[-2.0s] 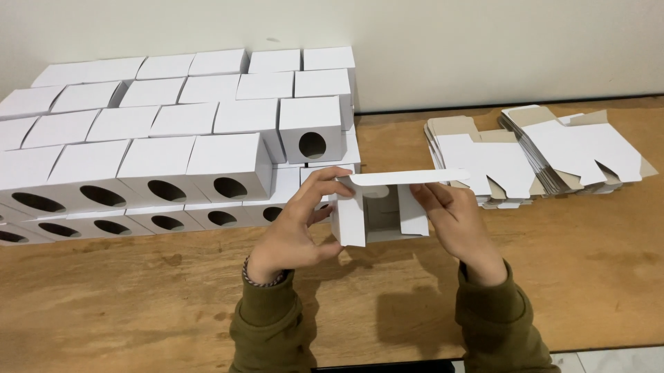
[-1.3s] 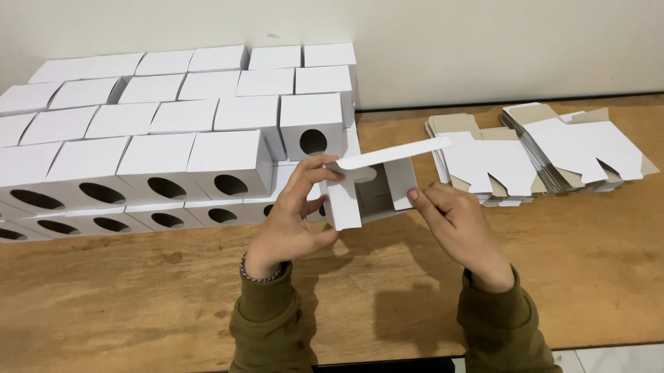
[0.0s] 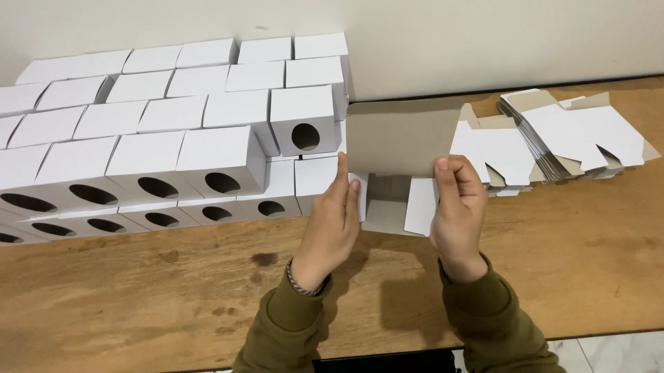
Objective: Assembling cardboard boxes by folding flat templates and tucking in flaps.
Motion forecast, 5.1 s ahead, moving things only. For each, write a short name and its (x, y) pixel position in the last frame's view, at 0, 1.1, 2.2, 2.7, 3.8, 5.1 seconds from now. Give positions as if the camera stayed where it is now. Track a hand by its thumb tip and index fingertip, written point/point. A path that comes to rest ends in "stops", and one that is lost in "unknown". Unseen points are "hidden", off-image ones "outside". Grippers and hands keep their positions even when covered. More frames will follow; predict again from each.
white cardboard box with oval window: (394, 186) (404, 187) (358, 184) (353, 185) (367, 195) (357, 145)
left hand: (354, 190)/(342, 160) (356, 243)/(353, 169) (334, 229)/(319, 147) (328, 230)/(311, 146) (340, 240)/(327, 156) (356, 198)/(328, 152)
right hand: (446, 161)/(435, 178) (457, 156)/(443, 170) (399, 207)/(396, 204) (395, 212)/(389, 210) (361, 237)/(352, 228) (366, 212)/(408, 131)

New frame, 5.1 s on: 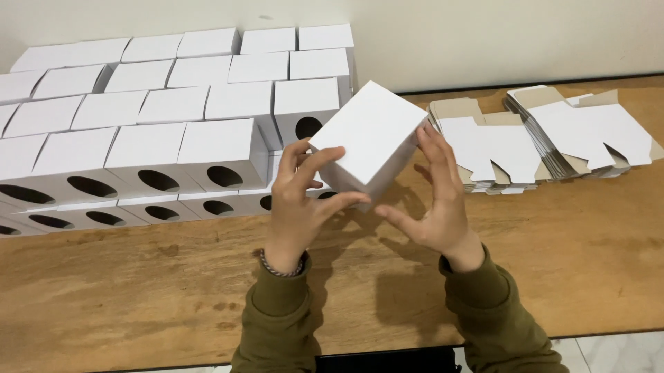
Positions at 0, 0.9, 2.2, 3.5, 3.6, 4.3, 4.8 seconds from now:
white cardboard box with oval window: (368, 143) (371, 132) (282, 152) (266, 152) stops
left hand: (364, 198)/(336, 149) (339, 165)/(330, 152) (264, 181)/(245, 178) (261, 182)/(236, 173) (299, 175)/(288, 164) (485, 189)/(477, 170) (489, 186)/(486, 164)
right hand: (374, 212)/(419, 129) (407, 190)/(428, 135) (308, 179)/(315, 147) (308, 179)/(313, 142) (352, 163)/(354, 133) (508, 184)/(513, 177) (517, 185)/(516, 168)

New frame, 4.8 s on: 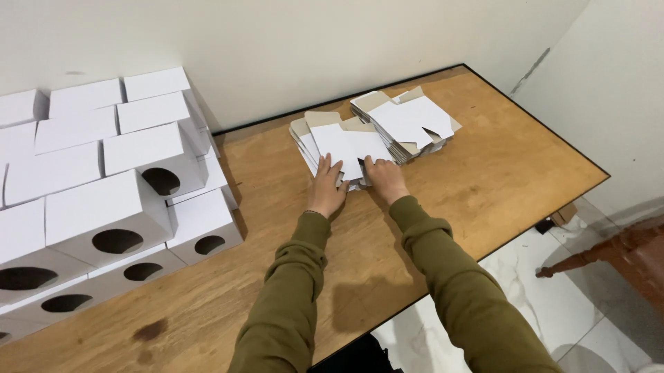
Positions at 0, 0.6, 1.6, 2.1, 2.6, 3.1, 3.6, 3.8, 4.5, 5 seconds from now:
white cardboard box template with oval window: (348, 148) (295, 139) (152, 222) (162, 223) (178, 208) (186, 210) (188, 214) (170, 200) (215, 215) (202, 221)
left hand: (347, 180)/(341, 162) (310, 181)/(275, 149) (194, 296)/(146, 260) (192, 269)/(182, 265) (207, 258)/(219, 251) (180, 243)/(191, 234) (177, 244)/(175, 236) (154, 237)/(144, 229) (192, 227)/(145, 195) (204, 244)/(161, 219)
right hand: (375, 172)/(370, 159) (340, 167)/(342, 149) (234, 222)/(226, 217) (251, 216)/(224, 226) (236, 237)/(229, 232) (237, 226)/(229, 220) (243, 221)/(242, 210) (248, 253)/(260, 167) (261, 208)/(252, 194) (267, 245)/(242, 231)

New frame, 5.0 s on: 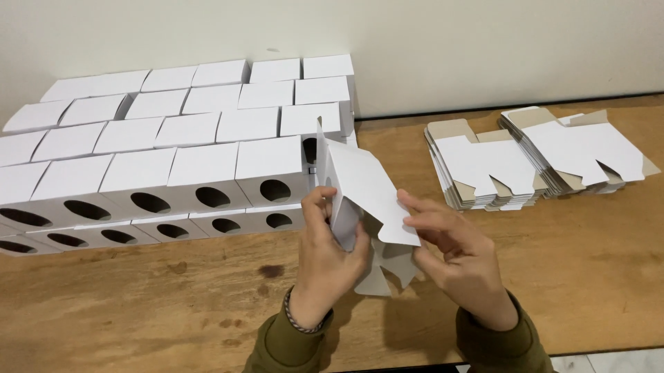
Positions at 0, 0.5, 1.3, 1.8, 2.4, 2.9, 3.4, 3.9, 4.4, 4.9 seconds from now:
white cardboard box template with oval window: (371, 205) (379, 211) (382, 207) (390, 215) (381, 212) (378, 200) (396, 204) (406, 205) (396, 204) (398, 187)
left hand: (362, 225)/(334, 192) (348, 259)/(344, 201) (364, 281)/(370, 210) (381, 264)/(380, 244) (361, 240)/(355, 258) (356, 235)/(350, 252) (351, 232)/(348, 229) (354, 240)/(371, 199) (357, 247)/(376, 223) (381, 231)/(363, 241)
right hand: (417, 246)/(405, 225) (440, 232)/(412, 233) (414, 228)/(414, 219) (403, 248)/(394, 244) (384, 248)/(383, 240) (406, 238)/(398, 233) (447, 225)/(431, 202) (452, 217)/(440, 222) (418, 226)/(426, 227) (410, 228)/(407, 220)

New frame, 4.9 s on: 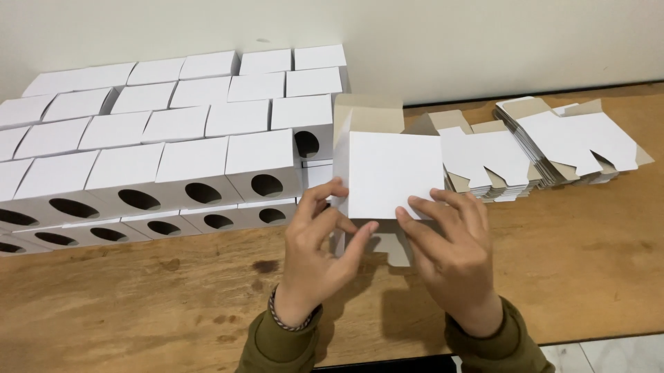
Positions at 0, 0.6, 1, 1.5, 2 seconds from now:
white cardboard box template with oval window: (390, 181) (347, 185) (361, 182) (371, 179) (359, 177)
left hand: (373, 226)/(355, 237) (344, 217)/(343, 229) (352, 219)/(351, 222) (336, 214)/(338, 222) (318, 213)/(319, 218)
right hand: (403, 222)/(400, 215) (358, 222)/(358, 220) (386, 215)/(387, 213) (410, 208)/(407, 214) (391, 226)/(403, 194)

